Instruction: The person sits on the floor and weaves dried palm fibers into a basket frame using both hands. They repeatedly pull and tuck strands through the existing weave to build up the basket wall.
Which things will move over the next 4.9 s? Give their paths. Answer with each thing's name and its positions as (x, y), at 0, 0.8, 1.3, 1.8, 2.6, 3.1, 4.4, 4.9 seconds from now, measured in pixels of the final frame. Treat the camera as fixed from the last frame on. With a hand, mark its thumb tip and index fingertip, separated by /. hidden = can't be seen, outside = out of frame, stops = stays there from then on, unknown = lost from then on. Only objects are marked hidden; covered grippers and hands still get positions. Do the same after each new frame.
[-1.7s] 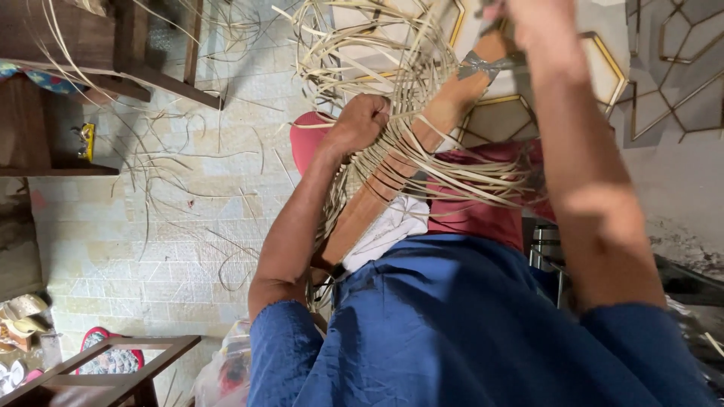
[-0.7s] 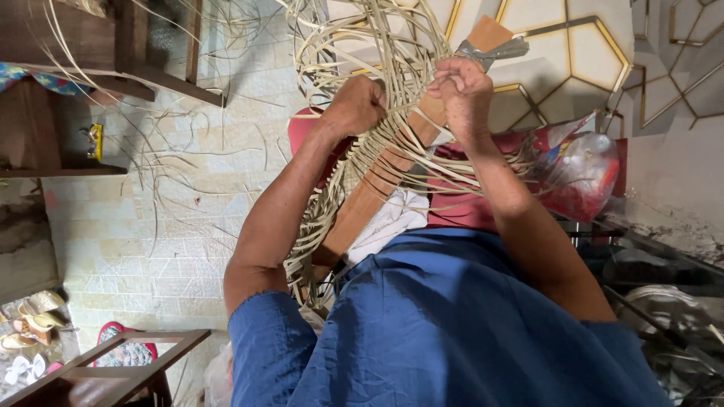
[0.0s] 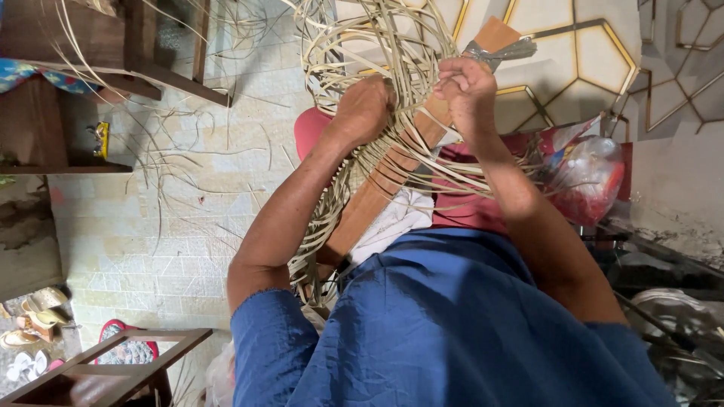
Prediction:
left hand: (383, 108)/(390, 119) (394, 111)/(392, 117) (397, 111)/(393, 114) (391, 113)/(381, 118) (398, 110)/(391, 118) (400, 111)/(391, 115) (407, 109)/(394, 117) (409, 108)/(397, 114)
right hand: (442, 82)/(435, 70) (393, 128)/(397, 131) (406, 126)/(410, 125) (410, 78)/(404, 81) (409, 132)/(418, 127) (419, 101)/(410, 105) (414, 137)/(430, 133) (420, 126)/(437, 124)

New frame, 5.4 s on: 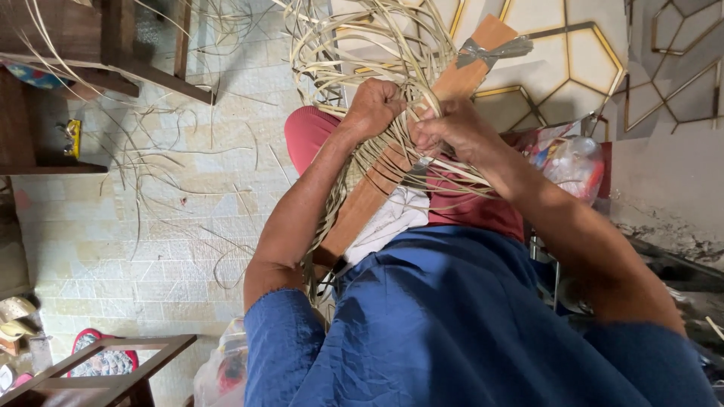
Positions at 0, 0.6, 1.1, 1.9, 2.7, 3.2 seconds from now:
right hand: (413, 121)/(420, 121) (422, 94)/(423, 97) (418, 90)/(424, 87) (436, 120)/(451, 121) (427, 91)/(429, 91) (426, 85)/(440, 95)

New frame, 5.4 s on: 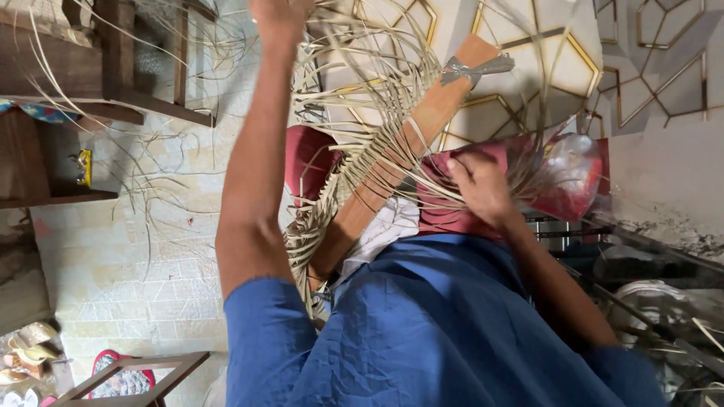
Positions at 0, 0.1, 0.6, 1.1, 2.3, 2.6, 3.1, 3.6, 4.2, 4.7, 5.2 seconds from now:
woven palm fiber basket piece: (373, 149) (368, 150) (372, 151) (370, 148) (371, 146) (365, 150) (362, 150) stops
right hand: (451, 157)/(448, 165) (446, 141)/(447, 147) (405, 114)/(407, 120) (407, 109)/(411, 112) (379, 100)/(379, 95) (397, 68)/(403, 59) (371, 96)/(385, 112) (381, 152)/(382, 151) (392, 139)/(392, 140) (399, 105)/(389, 98) (386, 137)/(396, 139)

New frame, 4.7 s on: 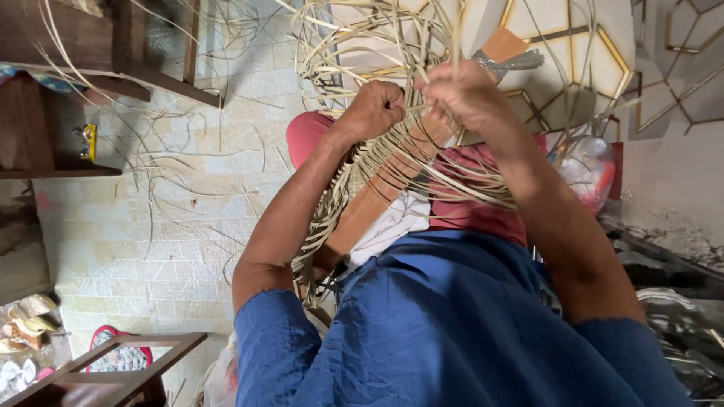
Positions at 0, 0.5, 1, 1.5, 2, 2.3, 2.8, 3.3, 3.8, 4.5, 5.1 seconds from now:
woven palm fiber basket piece: (379, 141) (380, 143) (380, 141) (379, 141) (379, 140) (380, 139) (381, 141) (385, 142) (512, 169) (387, 135) (385, 136)
left hand: (397, 113)/(397, 119) (406, 112)/(399, 118) (407, 113)/(399, 116) (404, 112)/(397, 117) (409, 113)/(399, 120) (409, 111)/(400, 117) (408, 113)/(400, 117) (403, 115)/(409, 120) (522, 161)/(517, 172) (415, 112)/(410, 114) (416, 106)/(408, 110)
right hand: (425, 94)/(414, 86) (409, 126)/(418, 129) (419, 138)/(428, 142) (416, 137)/(413, 139) (419, 136)/(427, 127) (416, 123)/(420, 132) (431, 94)/(419, 86) (430, 105)/(430, 115) (534, 172)/(532, 176) (425, 124)/(442, 124) (423, 114)/(431, 114)

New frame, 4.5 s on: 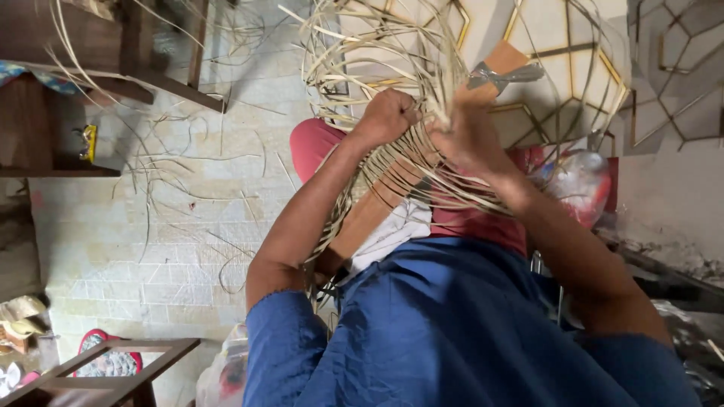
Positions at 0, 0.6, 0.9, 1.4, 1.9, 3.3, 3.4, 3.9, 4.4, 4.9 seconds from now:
woven palm fiber basket piece: (390, 147) (388, 147) (389, 146) (391, 142) (392, 142) (395, 140) stops
left hand: (418, 124)/(413, 126) (419, 118)/(411, 122) (420, 120)/(405, 122) (422, 111)/(406, 120) (425, 114)/(419, 119) (424, 109)/(417, 113) (424, 107)/(418, 113) (428, 108)/(425, 119) (436, 108)/(425, 116) (431, 113)/(429, 109)
right hand: (429, 137)/(445, 137) (426, 127)/(435, 127) (437, 92)/(431, 82) (425, 126)/(441, 131) (450, 140)/(465, 140) (433, 93)/(447, 101) (435, 96)/(440, 103) (463, 99)/(473, 101) (602, 130)/(723, 98) (446, 164)/(471, 144)

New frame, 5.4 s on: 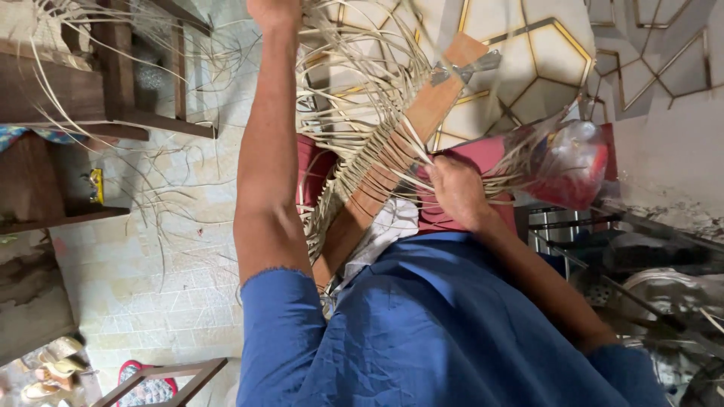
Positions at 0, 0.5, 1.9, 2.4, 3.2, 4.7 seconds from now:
woven palm fiber basket piece: (371, 147) (365, 146) (392, 151) (374, 146) (361, 163) (366, 162)
wooden slat with gray tie: (391, 158) (392, 156) (418, 152) (403, 149) (406, 160) (396, 171)
left hand: outside/(318, 14) (387, 118)/(360, 135) (410, 132)/(392, 149) (394, 137)/(396, 124) (362, 138)/(348, 147) (362, 148)/(361, 140)
right hand: (428, 161)/(436, 172) (405, 66)/(465, 21) (465, 87)/(494, 32) (431, 75)/(440, 34) (441, 91)/(446, 48) (437, 91)/(450, 50)

